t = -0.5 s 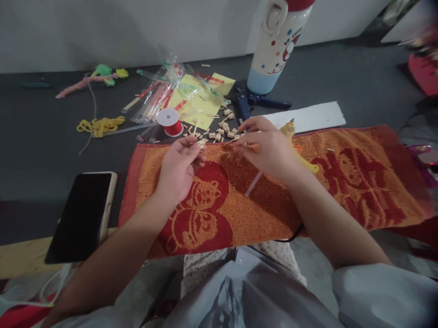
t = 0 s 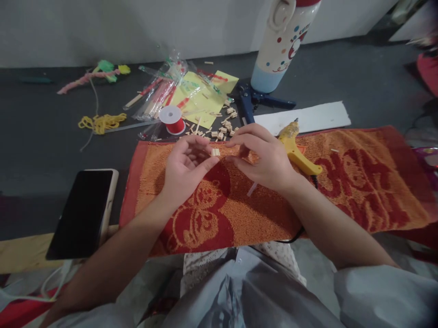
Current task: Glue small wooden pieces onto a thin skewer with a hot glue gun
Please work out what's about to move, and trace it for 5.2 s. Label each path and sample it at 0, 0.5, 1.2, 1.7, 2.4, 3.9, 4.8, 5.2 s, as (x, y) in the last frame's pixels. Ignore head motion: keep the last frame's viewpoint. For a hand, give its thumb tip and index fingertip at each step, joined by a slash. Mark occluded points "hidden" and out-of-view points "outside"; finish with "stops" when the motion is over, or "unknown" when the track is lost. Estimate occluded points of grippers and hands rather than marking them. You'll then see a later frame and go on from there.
cluster of glued wooden pieces: (216, 152) (225, 160) (225, 163) (225, 157) (229, 149) (223, 157) (223, 157) (223, 161)
left hand: (220, 158)/(207, 145) (224, 168)/(221, 160) (221, 168)/(227, 168) (221, 163)/(224, 160) (203, 147)/(210, 146) (223, 158)/(220, 161) (221, 162)/(220, 157) (222, 164)/(224, 162)
right hand: (233, 154)/(226, 153) (228, 161)/(222, 159) (229, 164)/(224, 167) (227, 161)/(225, 158) (234, 148)/(227, 147) (229, 155)/(222, 154) (226, 161)/(225, 159) (228, 164)/(224, 164)

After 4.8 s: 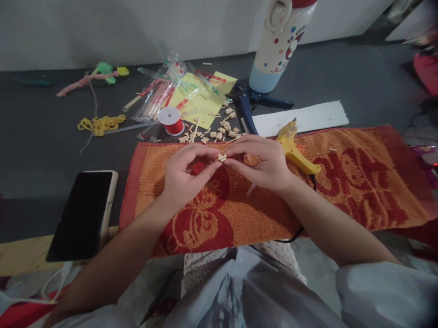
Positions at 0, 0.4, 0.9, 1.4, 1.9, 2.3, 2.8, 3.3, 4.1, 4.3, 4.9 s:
cluster of glued wooden pieces: (222, 158) (222, 161) (222, 160) (221, 158) (223, 161) (222, 158) (223, 156) (219, 158) (218, 153) (218, 152) (207, 147)
yellow hot glue gun: (291, 146) (291, 146) (291, 146) (291, 146) (291, 146) (291, 146) (291, 146) (291, 146) (284, 145) (293, 137) (308, 101)
left hand: (220, 162)/(219, 157) (221, 165)/(223, 162) (222, 165)/(221, 158) (221, 163)/(221, 156) (221, 167)/(226, 158) (219, 163)/(225, 159) (220, 162)/(221, 157) (224, 162)/(218, 162) (223, 155)/(215, 156) (223, 156)/(215, 156) (211, 147)/(206, 151)
right hand: (225, 162)/(224, 159) (227, 164)/(223, 164) (227, 162)/(224, 160) (229, 160)/(223, 158) (224, 164)/(223, 161) (223, 163)/(220, 160) (226, 158)/(220, 157) (227, 157)/(216, 155) (284, 159)/(295, 147) (295, 147)/(297, 142) (304, 118)/(281, 132)

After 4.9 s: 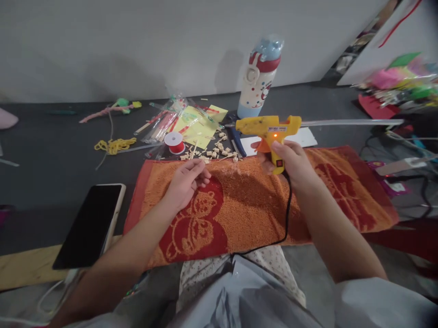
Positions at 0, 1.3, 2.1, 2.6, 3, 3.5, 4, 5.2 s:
yellow hot glue gun: (272, 132) (249, 158) stops
right hand: (272, 142)/(260, 152) (249, 167)/(249, 183) (250, 168)/(245, 179) (250, 168)/(245, 180) (250, 169)/(251, 183) (251, 168)/(246, 179) (254, 168)/(248, 179) (253, 169)/(253, 182)

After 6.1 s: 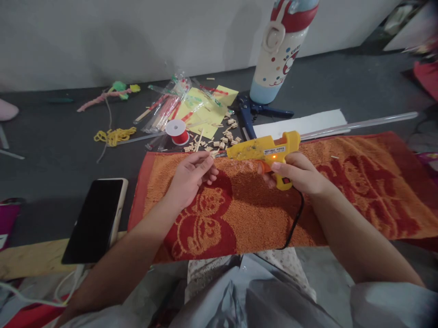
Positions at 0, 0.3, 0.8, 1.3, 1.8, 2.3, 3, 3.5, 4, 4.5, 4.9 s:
cluster of glued wooden pieces: (213, 155) (213, 155) (215, 157) (215, 157) (215, 156) (214, 157) (213, 154) (211, 152) (209, 153) (192, 141) (180, 139)
yellow hot glue gun: (270, 150) (271, 150) (270, 150) (270, 149) (273, 149) (271, 150) (296, 140) (315, 135) (299, 143) (294, 151) (294, 151)
left hand: (218, 158)/(212, 158) (217, 158)/(214, 159) (218, 157)/(216, 162) (218, 158)/(216, 162) (216, 157)/(217, 161) (217, 157)/(216, 161) (215, 155)/(214, 160) (214, 153)/(212, 158) (211, 153)/(211, 157) (192, 141)/(196, 144) (177, 136)/(184, 140)
right hand: (271, 164)/(264, 177) (271, 164)/(265, 176) (269, 165)/(268, 180) (270, 164)/(270, 182) (270, 164)/(265, 176) (270, 165)/(271, 181) (288, 157)/(282, 168) (307, 147)/(317, 147) (295, 154)/(308, 151) (253, 148)/(252, 150) (214, 141)/(216, 141)

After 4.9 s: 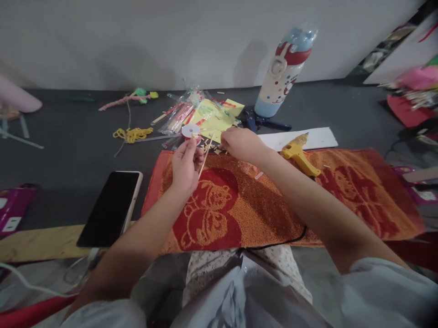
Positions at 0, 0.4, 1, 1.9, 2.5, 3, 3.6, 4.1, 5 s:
cluster of glued wooden pieces: (198, 138) (196, 137) (197, 136) (194, 135) (203, 137) (223, 151) (229, 156) stops
left hand: (196, 135)/(201, 140) (196, 135)/(200, 139) (197, 134)/(201, 140) (197, 133)/(199, 141) (205, 137)/(207, 142) (226, 152)/(222, 157) (229, 157)/(227, 160) (232, 160)/(229, 163) (230, 158)/(228, 158)
right hand: (224, 144)/(224, 145) (219, 144)/(217, 149) (220, 143)/(216, 147) (218, 170)/(217, 172) (217, 169)/(216, 171) (233, 154)/(235, 155) (231, 155)/(234, 158) (233, 159)/(228, 154) (235, 156)/(235, 151)

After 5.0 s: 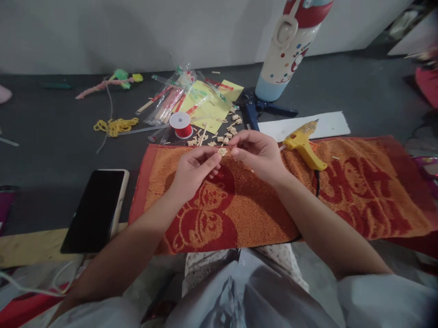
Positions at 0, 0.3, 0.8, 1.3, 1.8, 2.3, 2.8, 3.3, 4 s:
cluster of glued wooden pieces: (222, 151) (224, 154) (225, 156) (226, 157) stops
left hand: (223, 155)/(221, 154) (223, 158)/(223, 157) (225, 158)/(224, 162) (226, 157)/(221, 158) (226, 161)/(220, 161) stops
right hand: (228, 153)/(229, 145) (226, 156)/(221, 150) (227, 159)/(223, 153) (226, 162)/(224, 155) (224, 164)/(221, 158) stops

